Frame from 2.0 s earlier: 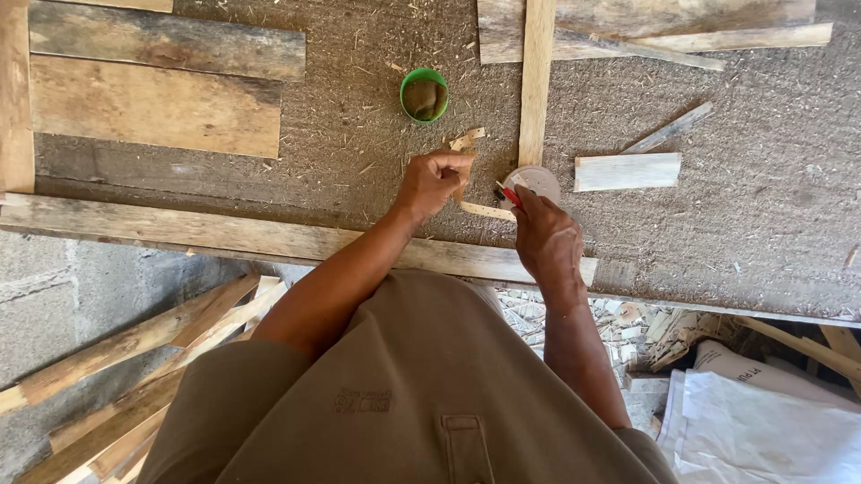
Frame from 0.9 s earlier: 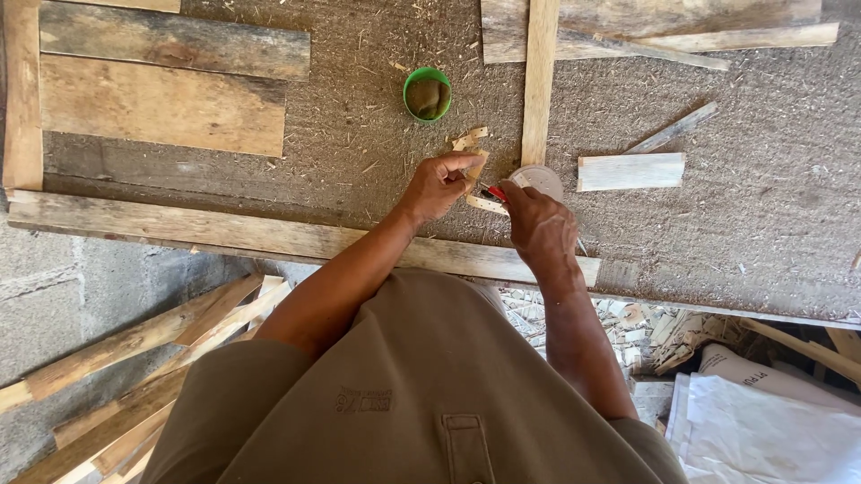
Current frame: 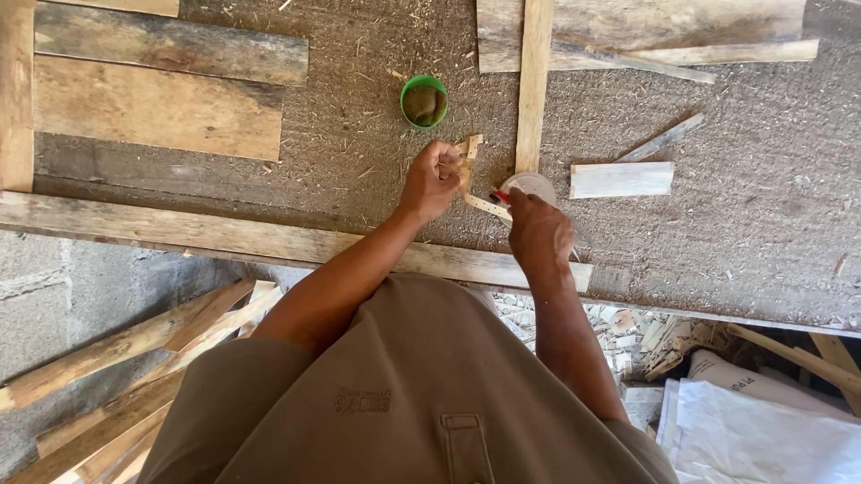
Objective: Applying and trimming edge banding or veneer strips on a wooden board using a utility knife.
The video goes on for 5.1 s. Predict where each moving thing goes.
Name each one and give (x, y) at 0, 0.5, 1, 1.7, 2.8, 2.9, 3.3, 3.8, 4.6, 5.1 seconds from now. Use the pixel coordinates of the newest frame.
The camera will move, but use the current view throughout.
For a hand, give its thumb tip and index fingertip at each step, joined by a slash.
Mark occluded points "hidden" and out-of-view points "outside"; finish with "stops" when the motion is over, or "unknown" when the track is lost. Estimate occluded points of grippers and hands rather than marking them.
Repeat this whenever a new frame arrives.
red utility knife: (503, 196) (583, 194) (544, 178) (601, 205) (538, 201) (507, 205) (482, 198) (508, 177) (489, 190) (486, 190)
roll of tan veneer tape: (527, 196) (527, 196) (539, 212) (575, 210) (595, 226) stops
left hand: (463, 173)/(459, 160) (507, 161)/(501, 141) (540, 224)/(541, 209) (492, 222)/(489, 211) (400, 138)/(389, 129) (402, 141)/(391, 131) (451, 179)/(443, 156) (467, 203)/(461, 198) (458, 180)/(463, 163) (461, 181)/(468, 159)
right hand: (518, 212)/(513, 196) (572, 201)/(575, 193) (542, 191)/(549, 175) (580, 217)/(607, 221) (515, 197)/(528, 187) (482, 200)/(498, 185) (456, 195)/(456, 183) (482, 179)/(479, 184) (503, 199)/(498, 184) (499, 202)/(494, 186)

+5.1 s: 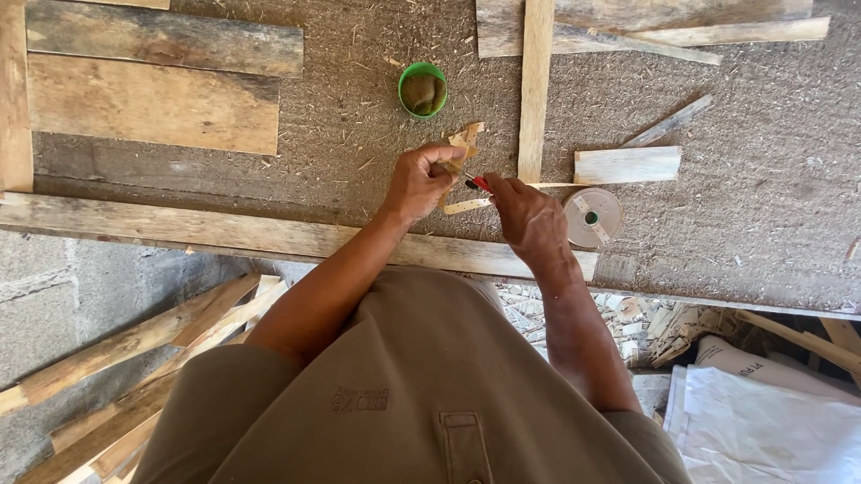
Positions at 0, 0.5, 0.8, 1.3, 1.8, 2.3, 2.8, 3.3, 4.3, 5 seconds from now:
red utility knife: (480, 183) (475, 180) (496, 187) (509, 187) (494, 188) (491, 184) (490, 185) (508, 188) (492, 185) (488, 177)
right hand: (494, 194)/(488, 179) (496, 201)/(486, 181) (507, 204)/(506, 186) (521, 200)/(519, 180) (506, 201)/(502, 178) (507, 198)/(499, 176) (503, 206)/(498, 188) (521, 203)/(516, 184) (507, 198)/(498, 178) (497, 193)/(493, 169)

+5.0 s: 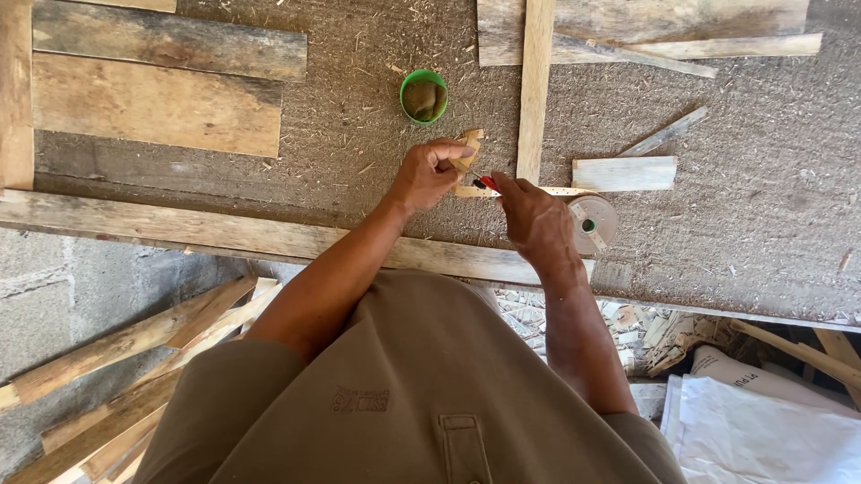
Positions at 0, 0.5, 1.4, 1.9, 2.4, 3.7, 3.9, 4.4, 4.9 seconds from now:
red utility knife: (490, 183) (491, 172) (524, 176) (518, 177) (507, 174) (514, 172) (521, 179) (528, 178) (557, 163)
left hand: (462, 169)/(471, 151) (469, 159)/(478, 141) (476, 153)/(484, 125) (478, 152)/(481, 143) (481, 161)/(490, 146) (476, 153)/(470, 137) (475, 152)/(477, 126) (481, 152)/(469, 135) (504, 157)/(505, 147)
right hand: (498, 198)/(495, 175) (507, 186)/(500, 167) (532, 193)/(531, 173) (527, 191)/(522, 169) (520, 188)/(513, 168) (523, 188)/(522, 171) (530, 193)/(529, 175) (536, 195)/(537, 177) (566, 174)/(567, 156)

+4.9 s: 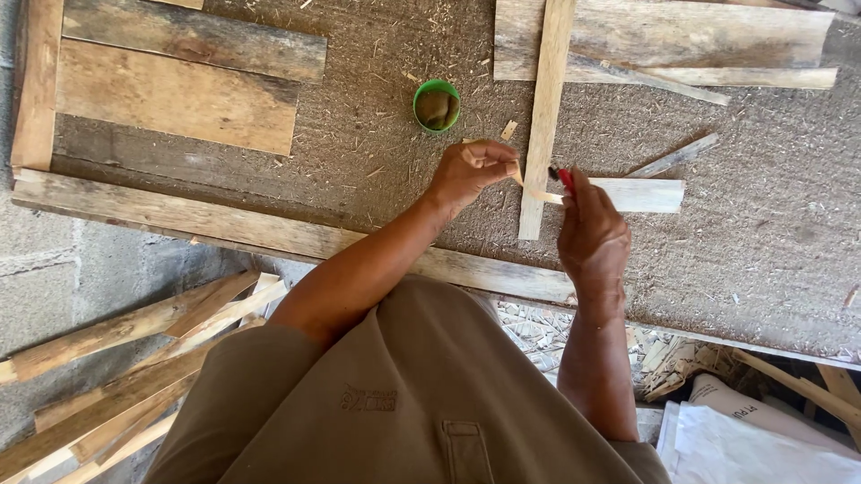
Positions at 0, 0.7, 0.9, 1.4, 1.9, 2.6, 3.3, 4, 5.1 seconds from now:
red utility knife: (565, 179) (629, 170) (630, 171) (585, 198) (562, 218) (634, 230) (640, 219) (520, 174) (500, 176)
roll of tan veneer tape: (608, 238) (608, 238) (608, 238) (568, 245) (563, 241) (603, 234) (600, 248) stops
left hand: (513, 169)/(515, 160) (550, 177)/(551, 175) (543, 150)/(547, 148) (523, 160)/(519, 159) (494, 140)/(495, 131) (452, 100)/(445, 87) (472, 140)/(469, 131) (478, 167)/(482, 139) (479, 162)/(487, 148)
right hand: (573, 190)/(574, 172) (632, 183)/(640, 155) (631, 182)/(640, 155) (580, 215)/(591, 189) (558, 241)/(570, 210) (601, 241)/(636, 243) (632, 236)/(645, 227) (532, 183)/(526, 169) (526, 189)/(513, 175)

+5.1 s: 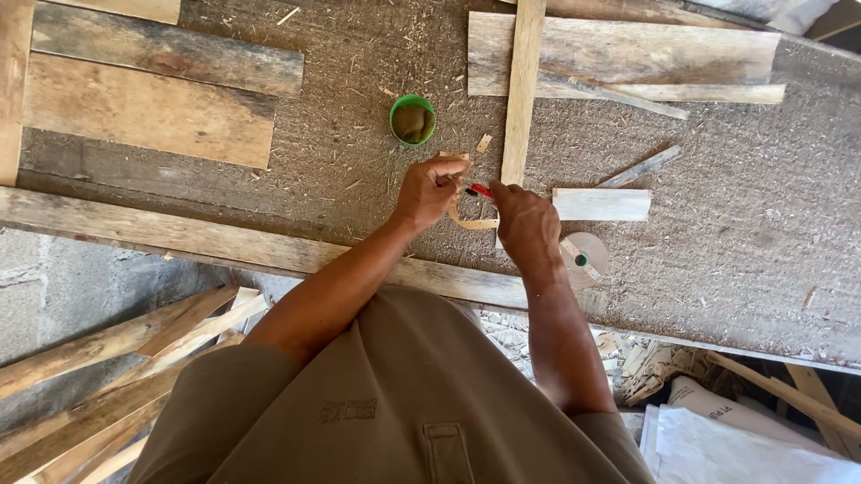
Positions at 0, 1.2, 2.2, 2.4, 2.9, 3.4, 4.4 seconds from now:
red utility knife: (482, 191) (595, 188) (597, 200) stops
small piece of tan veneer tape: hidden hidden (468, 178) (472, 178) (395, 188) (376, 154) (387, 121)
left hand: (461, 178)/(468, 164) (395, 215)/(388, 214) (375, 261)/(370, 255) (379, 252)/(375, 248) (397, 184)/(404, 185) (375, 154)/(378, 151) (369, 104)/(378, 105)
right hand: (507, 203)/(494, 190) (585, 197)/(611, 186) (467, 181)/(473, 173) (472, 178)/(477, 178) (388, 192)/(395, 193) (373, 157)/(381, 145) (394, 125)/(396, 123)

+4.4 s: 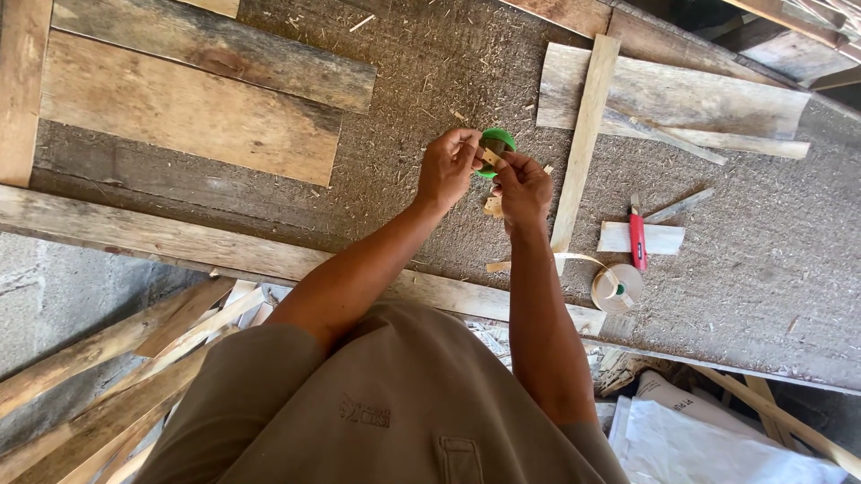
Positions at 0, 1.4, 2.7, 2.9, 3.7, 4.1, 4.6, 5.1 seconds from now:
small piece of tan veneer tape: (490, 157) (499, 162) (421, 177) (367, 180) (176, 115) (112, 81) (67, 66) (75, 73)
left hand: (475, 139)/(479, 138) (494, 157)/(485, 136) (416, 174)/(408, 162) (362, 180)/(352, 169) (146, 150)/(114, 137) (123, 119)/(59, 94) (103, 101)/(48, 86) (94, 97)/(53, 82)
right hand: (497, 163)/(498, 160) (511, 164)/(531, 155) (438, 168)/(446, 159) (378, 173)/(381, 173) (181, 107)/(186, 108) (113, 70)/(119, 67) (67, 49)/(70, 49) (68, 55)/(76, 54)

